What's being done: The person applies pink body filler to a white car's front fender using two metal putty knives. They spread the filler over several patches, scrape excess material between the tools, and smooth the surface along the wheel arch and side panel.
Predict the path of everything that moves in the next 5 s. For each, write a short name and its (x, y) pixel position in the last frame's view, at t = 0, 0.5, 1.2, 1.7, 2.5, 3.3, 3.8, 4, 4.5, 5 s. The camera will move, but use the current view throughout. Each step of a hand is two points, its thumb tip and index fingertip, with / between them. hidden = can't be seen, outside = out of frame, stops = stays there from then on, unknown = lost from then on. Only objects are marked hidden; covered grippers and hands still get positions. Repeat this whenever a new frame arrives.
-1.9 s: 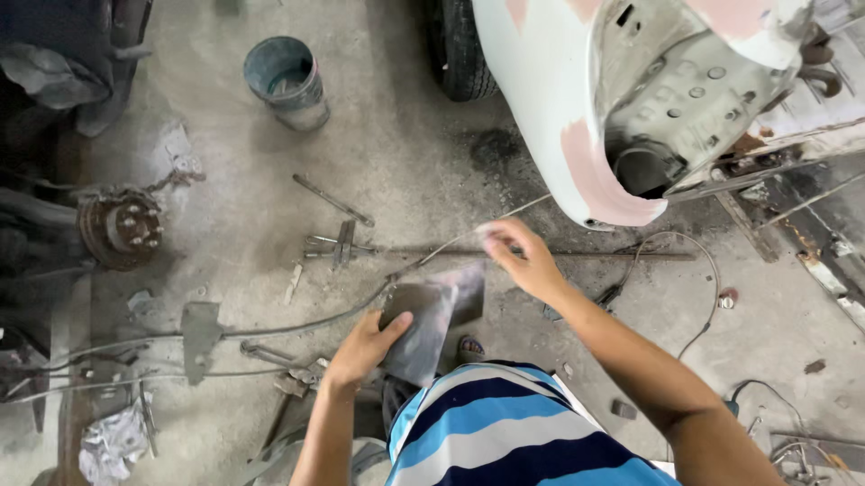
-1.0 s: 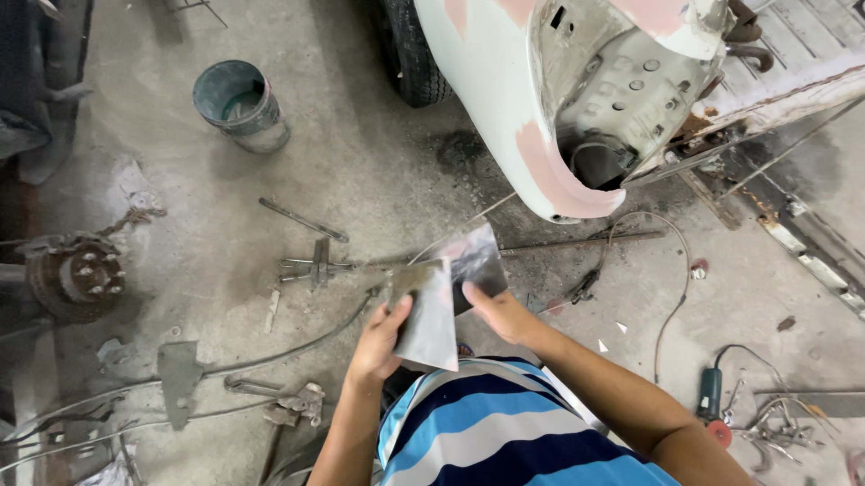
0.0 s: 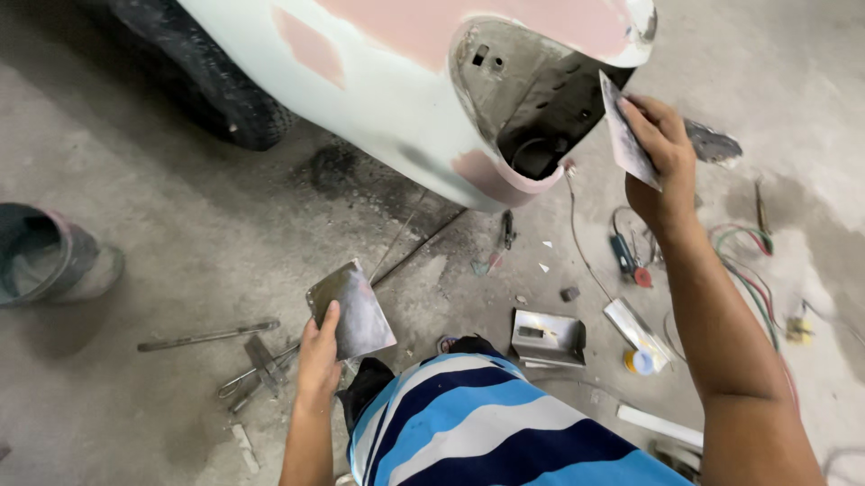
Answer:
rectangular metal putty knife: (350, 311) (353, 300) (343, 296) (334, 295) (328, 292) (326, 294) (323, 292) (323, 291) (351, 296) (368, 296)
rectangular metal putty knife: (627, 132) (625, 154) (606, 132) (615, 131) (619, 124) (617, 120) (546, 120) (501, 140) (503, 100) (507, 81)
left hand: (333, 305)/(341, 300) (337, 288)/(347, 288) (328, 284)/(340, 284) (319, 282)/(332, 281) (312, 283)/(324, 281) (309, 283)/(322, 283) (305, 285)/(316, 281) (306, 282)/(317, 278) (334, 288)/(339, 286) (353, 287)/(357, 286)
right hand: (624, 137)/(614, 102) (627, 161)/(621, 125) (620, 150)/(603, 103) (622, 143)/(616, 107) (627, 138)/(617, 102) (615, 123)/(604, 88) (560, 138)/(545, 93) (515, 154)/(519, 106) (512, 115)/(528, 68) (497, 109)/(531, 58)

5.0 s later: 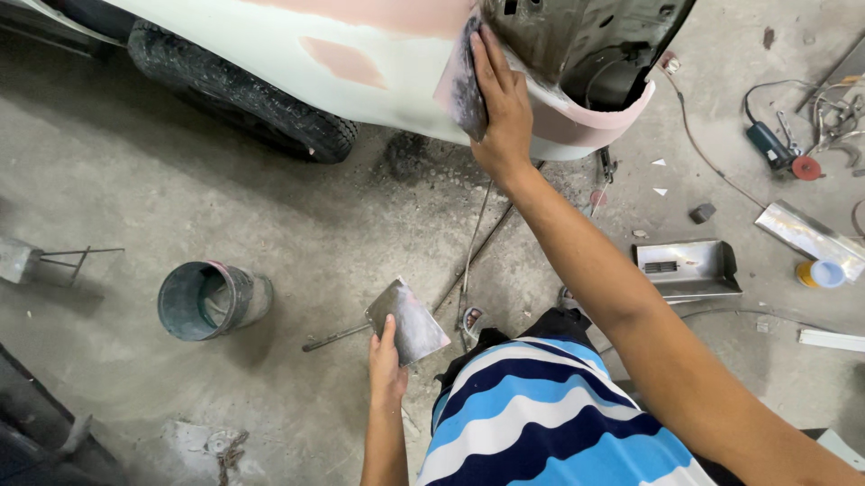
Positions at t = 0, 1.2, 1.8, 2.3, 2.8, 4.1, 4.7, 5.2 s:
rectangular metal putty knife: (407, 323) (437, 302) stops
rectangular metal putty knife: (464, 78) (501, 55) (508, 48) (501, 27) (508, 52) (493, 24) (491, 19) (550, 68)
left hand: (388, 318)/(398, 312) (419, 297)/(425, 293) (423, 295)/(427, 290) stops
right hand: (470, 109)/(476, 45) (505, 78)/(525, 11) (505, 59)/outside (482, 42)/outside (505, 77)/(543, 16) (484, 51)/outside (475, 33)/outside (532, 66)/(563, 19)

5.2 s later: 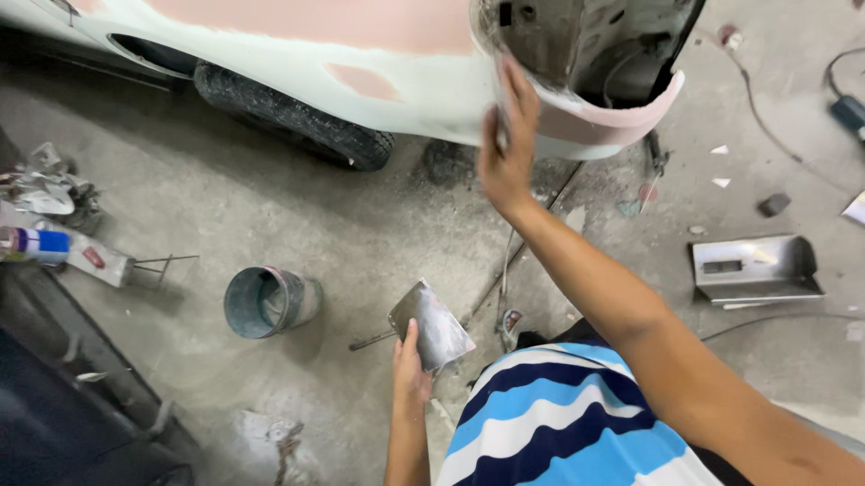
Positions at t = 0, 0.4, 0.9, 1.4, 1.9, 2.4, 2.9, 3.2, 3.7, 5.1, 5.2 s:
rectangular metal putty knife: (431, 325) (455, 343) (395, 342) (399, 340) (402, 340) (409, 339) (436, 345) (418, 381) (330, 354) outside outside
rectangular metal putty knife: (501, 108) (485, 298) (494, 110) (483, 100) (478, 105) (499, 103) (392, 374) (412, 329) (388, 383) (352, 421) (356, 430)
left hand: (410, 322)/(418, 314) (436, 316)/(451, 317) (374, 336)/(391, 330) (380, 336)/(394, 326) (381, 336)/(396, 326) (388, 335)/(403, 326) (424, 341)/(440, 329) (403, 379)/(418, 374) (329, 371)/(341, 351) outside outside
right hand: (484, 107)/(508, 60) (486, 298)/(482, 268) (492, 110)/(494, 80) (479, 101)/(479, 76) (474, 106)/(472, 78) (495, 109)/(498, 79) (405, 383)/(383, 369) (443, 340)/(396, 343) (398, 383)/(363, 377) (361, 423)/(340, 412) (358, 422)/(354, 408)

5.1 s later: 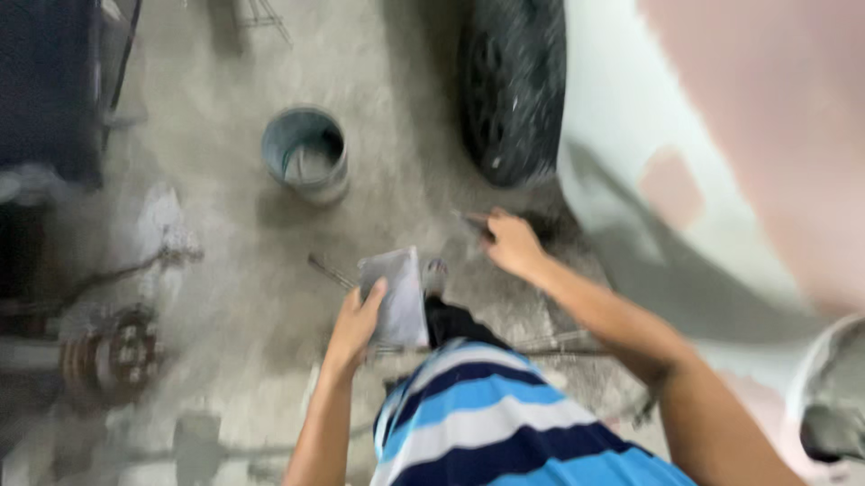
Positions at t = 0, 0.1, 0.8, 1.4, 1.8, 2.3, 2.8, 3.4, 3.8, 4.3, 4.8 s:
rectangular metal putty knife: (393, 298) (403, 315) (411, 88) outside outside outside outside outside outside outside outside
rectangular metal putty knife: (476, 227) (456, 236) (459, 69) outside outside outside outside outside outside outside outside
left hand: (382, 284)/(392, 283) (391, 296)/(399, 294) (410, 70)/(416, 86) outside outside outside outside outside outside outside outside
right hand: (482, 236)/(473, 211) (468, 233)/(469, 219) (415, 32)/(421, 43) outside outside outside outside outside outside outside outside

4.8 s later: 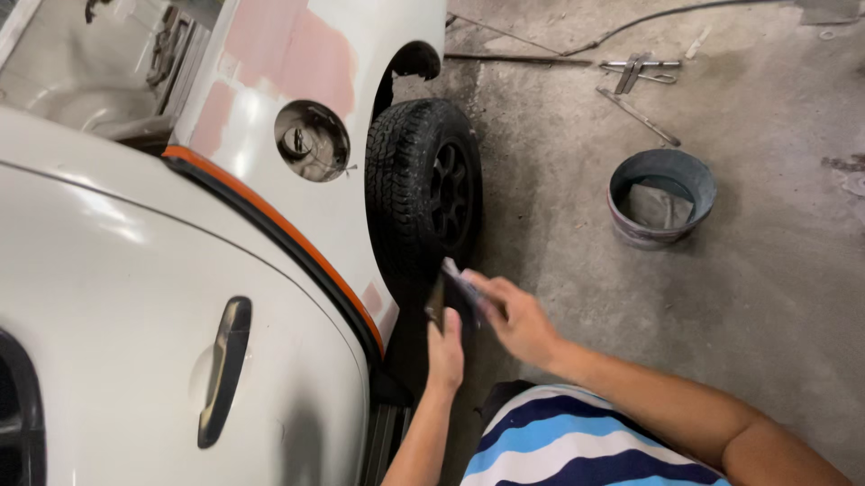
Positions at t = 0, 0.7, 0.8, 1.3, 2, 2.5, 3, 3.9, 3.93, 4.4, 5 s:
rectangular metal putty knife: (439, 297) (473, 319) (459, 324) (488, 343) (496, 344) (505, 356) (392, 307) (441, 363) (441, 367) (398, 312) (403, 357)
rectangular metal putty knife: (464, 290) (502, 294) (529, 295) (576, 372) (527, 412) (431, 442) (509, 347) (485, 468) (486, 460) (453, 378) (483, 315)
left hand: (444, 307)/(451, 281) (474, 318)/(477, 299) (453, 320)/(460, 307) (472, 330)/(484, 327) (483, 330)/(513, 337) (481, 368)/(500, 371) (366, 297)/(392, 290) (432, 348)/(452, 329) (430, 361)/(450, 340) (382, 314)/(398, 295) (395, 348)/(417, 348)
right hand: (485, 307)/(468, 273) (504, 297)/(505, 265) (531, 297)/(539, 279) (566, 360)/(579, 323) (532, 379)/(514, 383) (428, 463)/(404, 466) (518, 340)/(527, 315) (465, 470)/(452, 397) (466, 461)/(458, 391) (474, 404)/(452, 373) (490, 309)/(499, 279)

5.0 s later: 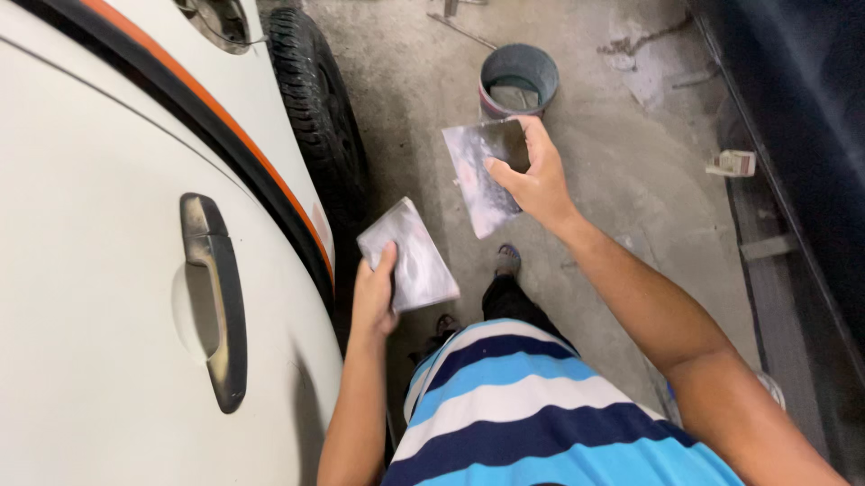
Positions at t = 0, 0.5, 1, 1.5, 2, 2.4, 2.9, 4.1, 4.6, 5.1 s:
rectangular metal putty knife: (408, 257) (417, 260) (408, 248) (452, 85) outside outside outside outside outside outside
rectangular metal putty knife: (487, 173) (511, 244) (448, 174) (495, 61) outside outside outside outside outside outside
left hand: (401, 247)/(417, 246) (397, 245)/(402, 236) (398, 230)/(407, 230) (455, 69)/(458, 84) outside outside (412, 8)/(407, 29) outside outside outside
right hand: (492, 165)/(496, 130) (520, 264)/(493, 235) (466, 165)/(465, 155) (452, 36)/(453, 43) outside outside outside outside outside outside

